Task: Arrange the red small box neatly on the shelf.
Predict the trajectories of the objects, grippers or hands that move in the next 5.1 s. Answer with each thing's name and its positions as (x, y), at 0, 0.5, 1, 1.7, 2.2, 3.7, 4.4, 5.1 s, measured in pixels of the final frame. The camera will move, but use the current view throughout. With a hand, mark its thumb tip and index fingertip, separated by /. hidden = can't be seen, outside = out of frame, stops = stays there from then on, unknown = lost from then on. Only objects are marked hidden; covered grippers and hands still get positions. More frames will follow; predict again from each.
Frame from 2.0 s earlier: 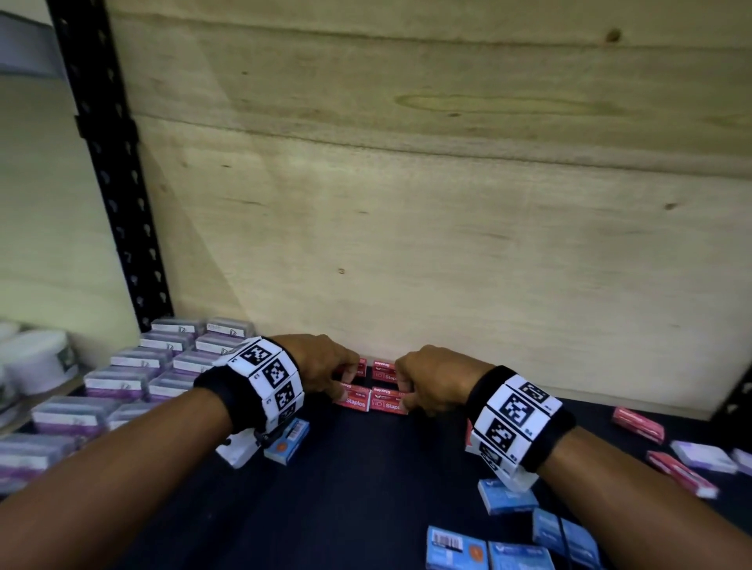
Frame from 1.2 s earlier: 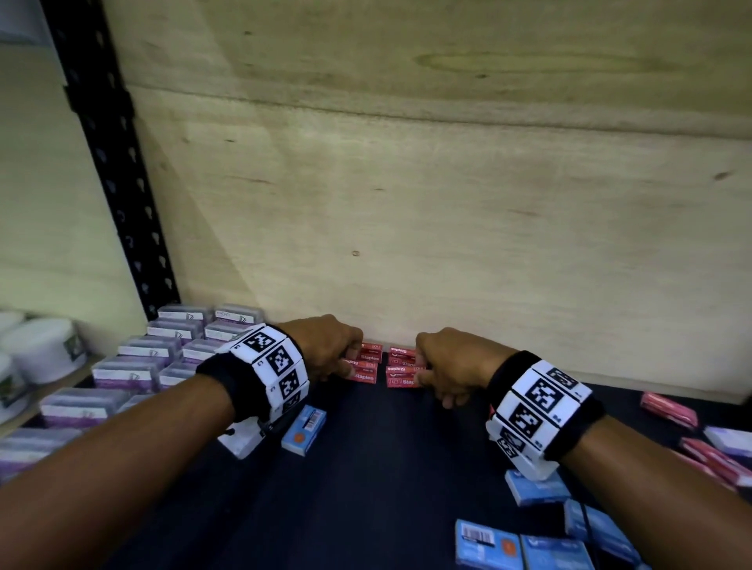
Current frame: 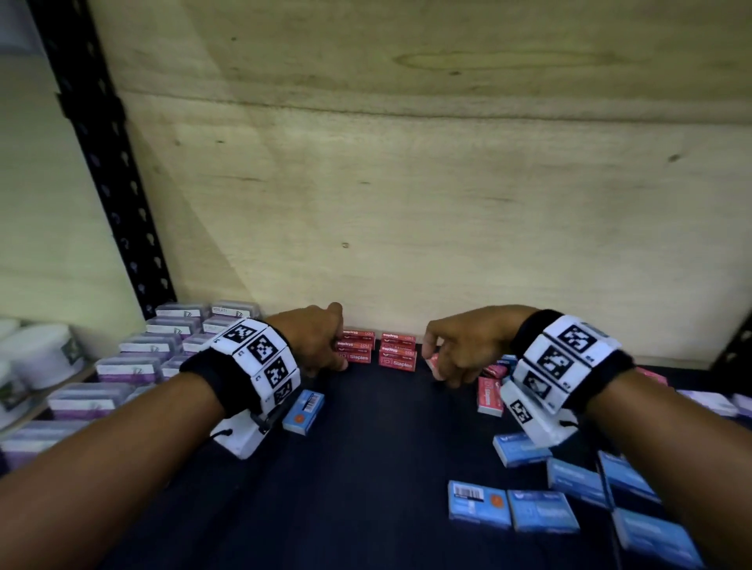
red staples box: (435, 368) (435, 368) (457, 357) (458, 354) (403, 360) (350, 372) stops
red staples box: (495, 370) (495, 370) (484, 357) (502, 349) (466, 352) (389, 376) stops
left hand: (349, 365)/(339, 336) (439, 369)/(429, 352) (456, 372)/(434, 349) (456, 370)/(452, 346) (401, 363)/(409, 348) (338, 373)/(343, 356) (314, 380)/(325, 351) (248, 373)/(282, 340)
right hand: (437, 373)/(428, 359) (502, 363)/(479, 348) (484, 373)/(471, 353) (500, 369)/(492, 344) (472, 350)/(470, 340) (407, 378)/(409, 376) (426, 385)/(419, 373) (493, 410)/(480, 381)

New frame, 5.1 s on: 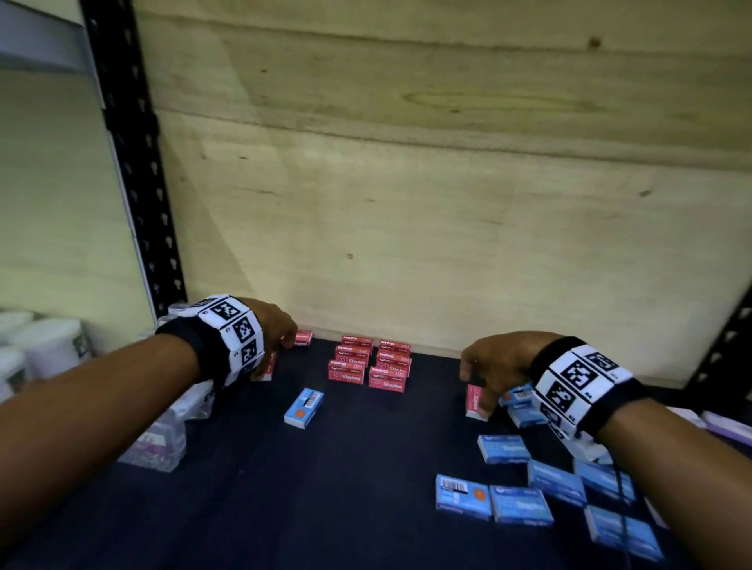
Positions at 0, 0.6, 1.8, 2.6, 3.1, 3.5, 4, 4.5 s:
red staples box: (267, 367) hidden (341, 388) stops
red staples box: (476, 402) (470, 395) (398, 405) (384, 398) stops
blue staples box: (303, 407) (303, 407) (303, 407) (303, 407) (303, 407) (303, 407) (293, 415) (379, 408)
left hand: (253, 370)/(286, 341) (290, 345)/(292, 336) (334, 388)/(336, 373) (328, 393)/(328, 381) (335, 395)/(332, 381) (329, 407)/(328, 377) (303, 430)/(300, 389) (383, 404)/(377, 369)
right hand: (480, 414)/(469, 387) (488, 424)/(472, 393) (408, 419)/(410, 401) (394, 406)/(400, 393) (400, 402)/(401, 393) (403, 410)/(404, 389) (408, 414)/(413, 402) (392, 420)/(386, 398)

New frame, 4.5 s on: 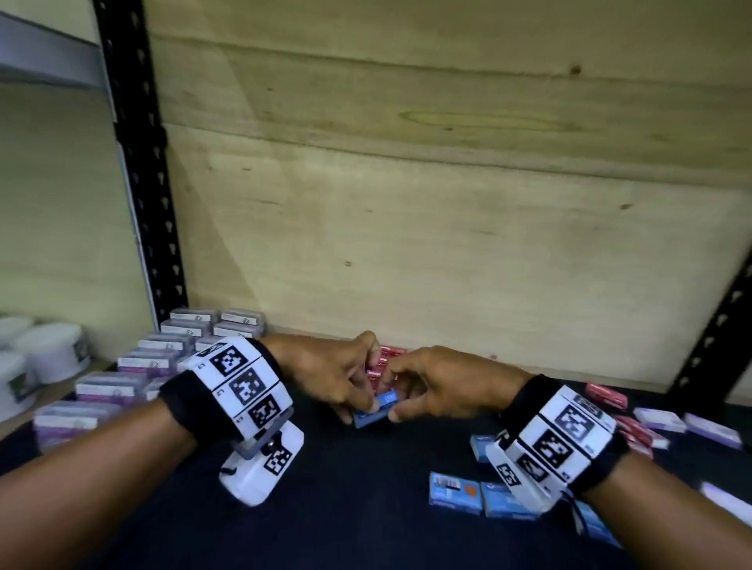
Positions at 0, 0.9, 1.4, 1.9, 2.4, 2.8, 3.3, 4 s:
red staples box: (299, 339) (299, 339) (299, 339) (308, 342) (309, 348) (324, 336) (319, 386) (314, 427)
red staples box: (607, 396) (607, 396) (607, 396) (597, 390) (564, 367) (511, 354) (405, 409) (389, 427)
blue staples box: (376, 408) (467, 399) (468, 399) (468, 399) (468, 399) (468, 399) hidden hidden
left hand: (380, 404)/(374, 371) (330, 442)/(350, 416) (317, 343)/(323, 331) (295, 342)/(313, 336) (297, 344)/(311, 337) (320, 335)/(326, 340) (315, 389)/(330, 383) (313, 416)/(325, 421)
right hand: (388, 420)/(382, 398) (478, 412)/(479, 397) (567, 374)/(550, 363) (603, 389)/(588, 383) (567, 384)/(547, 364) (514, 371)/(506, 354) (411, 415)/(411, 407) (399, 443)/(397, 418)

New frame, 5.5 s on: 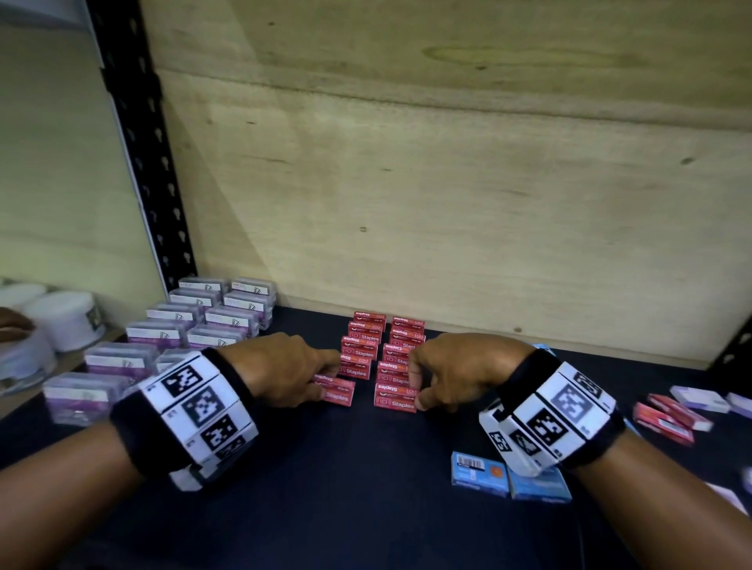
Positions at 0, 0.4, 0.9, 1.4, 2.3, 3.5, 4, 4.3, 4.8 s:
red staples box: (335, 390) (351, 386) stops
red staples box: (663, 423) (663, 423) (663, 423) (664, 423) (667, 423) (617, 372) (424, 355) (345, 408) (336, 411)
red staples box: (679, 411) (679, 411) (679, 411) (680, 410) (681, 408) (691, 391) (488, 378) (427, 418) (404, 423)
left hand: (329, 393)/(336, 371) (347, 390)/(356, 361) (339, 397)/(346, 359) (369, 389)/(371, 343) (652, 422)/(635, 403) (612, 357)/(597, 356) (415, 346)/(408, 349) (333, 397)/(328, 403) (325, 406)/(334, 402)
right hand: (412, 405)/(413, 398) (413, 399)/(414, 396) (414, 411)/(412, 391) (492, 412)/(479, 388) (684, 423)/(701, 419) (719, 397)/(715, 404) (503, 382)/(503, 378) (446, 421)/(447, 418) (419, 424)/(427, 427)

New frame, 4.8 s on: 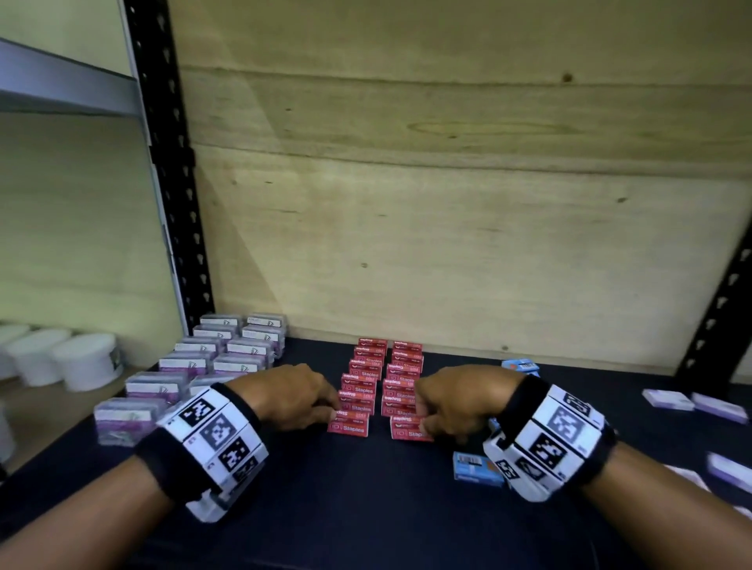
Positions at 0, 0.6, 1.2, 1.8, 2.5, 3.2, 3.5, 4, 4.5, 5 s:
blue staples box: hidden hidden hidden (488, 381) (482, 374) (486, 360) (484, 358) (488, 357) (492, 356) hidden
blue staples box: (521, 367) (521, 367) (521, 367) (521, 367) (521, 365) (554, 361) (529, 359) (521, 358) (524, 359) (529, 359)
left hand: (340, 416)/(347, 415) (336, 419)/(337, 410) (337, 431)/(334, 402) (461, 371)/(449, 361) (476, 371)/(472, 363) (479, 357)/(472, 347) (469, 355)/(464, 347) unknown
right hand: (423, 426)/(430, 431) (424, 433)/(423, 429) (439, 440)/(428, 411) (546, 363)/(525, 352) (528, 378)/(508, 366) (564, 369)/(556, 368) (535, 357)/(533, 356) (526, 359)/(529, 354) (532, 361)/(534, 353) (573, 395)/(563, 381)

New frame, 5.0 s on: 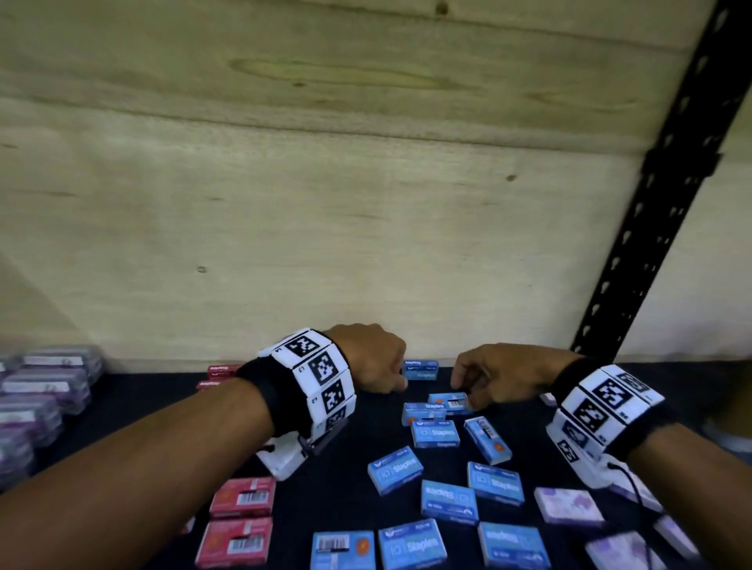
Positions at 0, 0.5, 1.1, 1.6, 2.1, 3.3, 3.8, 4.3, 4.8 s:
red staples box: (243, 496) (243, 496) (243, 496) (243, 496) (243, 496) (243, 496) (243, 496) (247, 493) (250, 468)
blue staples box: (423, 413) (416, 410) (371, 402) (388, 387) (370, 397) (352, 400) hidden hidden hidden
blue staples box: (450, 402) (449, 402) (447, 400) (440, 391) (435, 390) hidden (426, 402) (426, 402) hidden
left hand: (408, 383)/(391, 370) (406, 406)/(411, 400) (374, 399)/(387, 375) (388, 381)/(393, 365) (358, 395)/(351, 381) (247, 434)/(251, 423) (187, 543)/(200, 510) outside/(228, 506) (215, 538)/(234, 510)
right hand: (467, 410)/(458, 392) (462, 416)/(453, 391) (462, 408)/(452, 392) (450, 387)/(448, 388) (452, 393)/(452, 384) (354, 410)/(362, 400) (242, 507)/(253, 478) (244, 503)/(259, 480) (256, 453)/(266, 466)

